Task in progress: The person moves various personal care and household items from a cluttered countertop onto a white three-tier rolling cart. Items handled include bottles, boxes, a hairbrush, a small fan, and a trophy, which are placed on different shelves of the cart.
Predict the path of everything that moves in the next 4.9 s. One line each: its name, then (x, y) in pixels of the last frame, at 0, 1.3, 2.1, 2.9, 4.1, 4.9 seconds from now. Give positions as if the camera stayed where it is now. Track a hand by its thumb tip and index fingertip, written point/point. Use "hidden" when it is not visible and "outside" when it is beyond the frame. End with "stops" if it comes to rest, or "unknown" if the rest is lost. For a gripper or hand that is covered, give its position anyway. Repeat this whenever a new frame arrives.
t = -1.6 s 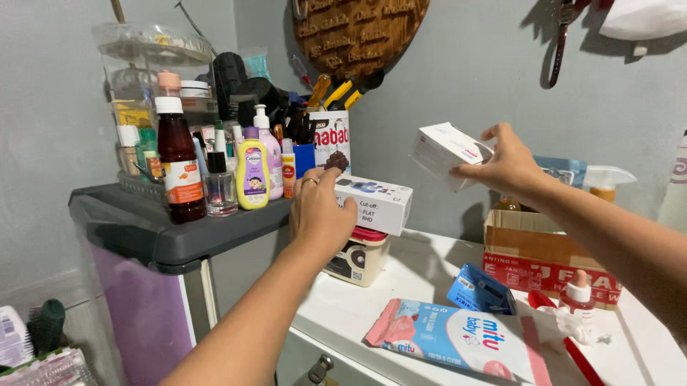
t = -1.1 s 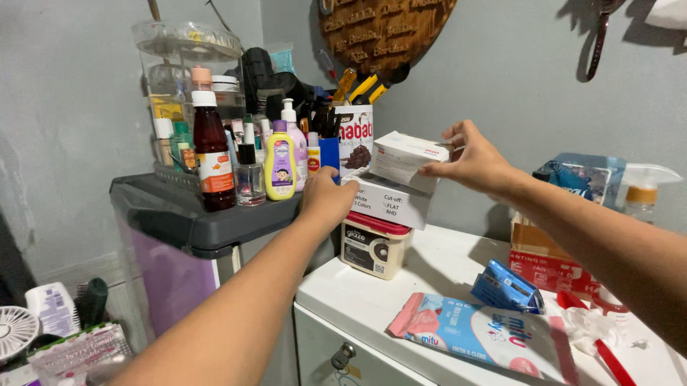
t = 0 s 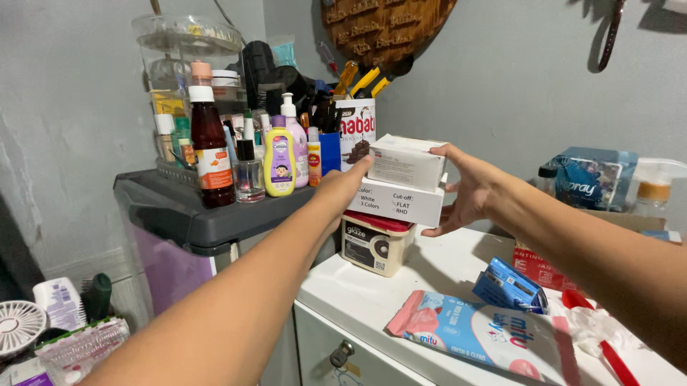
small white box with red logo: (407, 163) (105, 283) outside outside outside outside
larger white box with black text: (395, 199) (74, 341) outside outside outside outside
left hand: (366, 160)/(364, 184) outside/(30, 332) outside outside outside outside
right hand: (430, 154)/(437, 188) (92, 296)/(161, 302) outside outside outside outside

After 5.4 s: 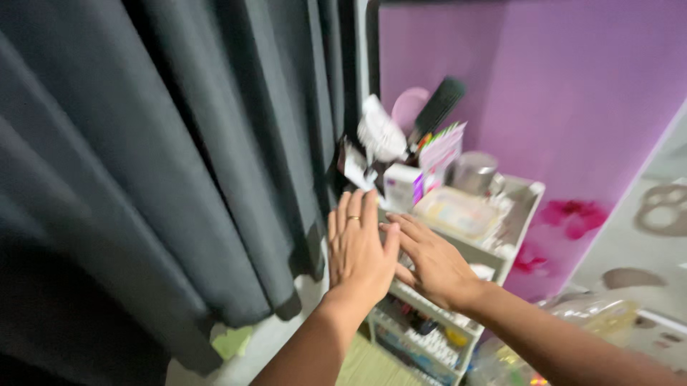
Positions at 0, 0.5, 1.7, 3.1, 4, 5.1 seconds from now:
glaze tub with red lid: hidden outside outside outside outside (381, 309)
left hand: (395, 226)/(372, 190) (477, 73)/(437, 24) outside outside (675, 88)/(660, 103) (343, 300)/(339, 297)
right hand: (395, 267)/(389, 228) (531, 108)/(550, 43) outside outside outside (427, 302)/(419, 300)

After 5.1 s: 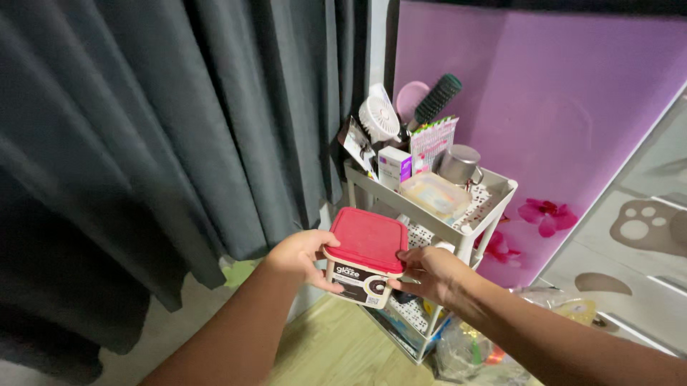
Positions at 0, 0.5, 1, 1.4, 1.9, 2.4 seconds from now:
glaze tub with red lid: (365, 255) (378, 246) (398, 242) (406, 248) (402, 247) (397, 256)
left hand: (337, 244)/(336, 243) (350, 238)/(352, 237) (374, 237)/(377, 234) (385, 238)/(385, 234) (371, 243)/(365, 239) (360, 180)/(350, 151)
right hand: (403, 257)/(398, 255) (405, 260)/(409, 253) (409, 273)/(409, 249) (413, 275)/(410, 262) (396, 277)/(405, 254) (391, 221)/(395, 178)

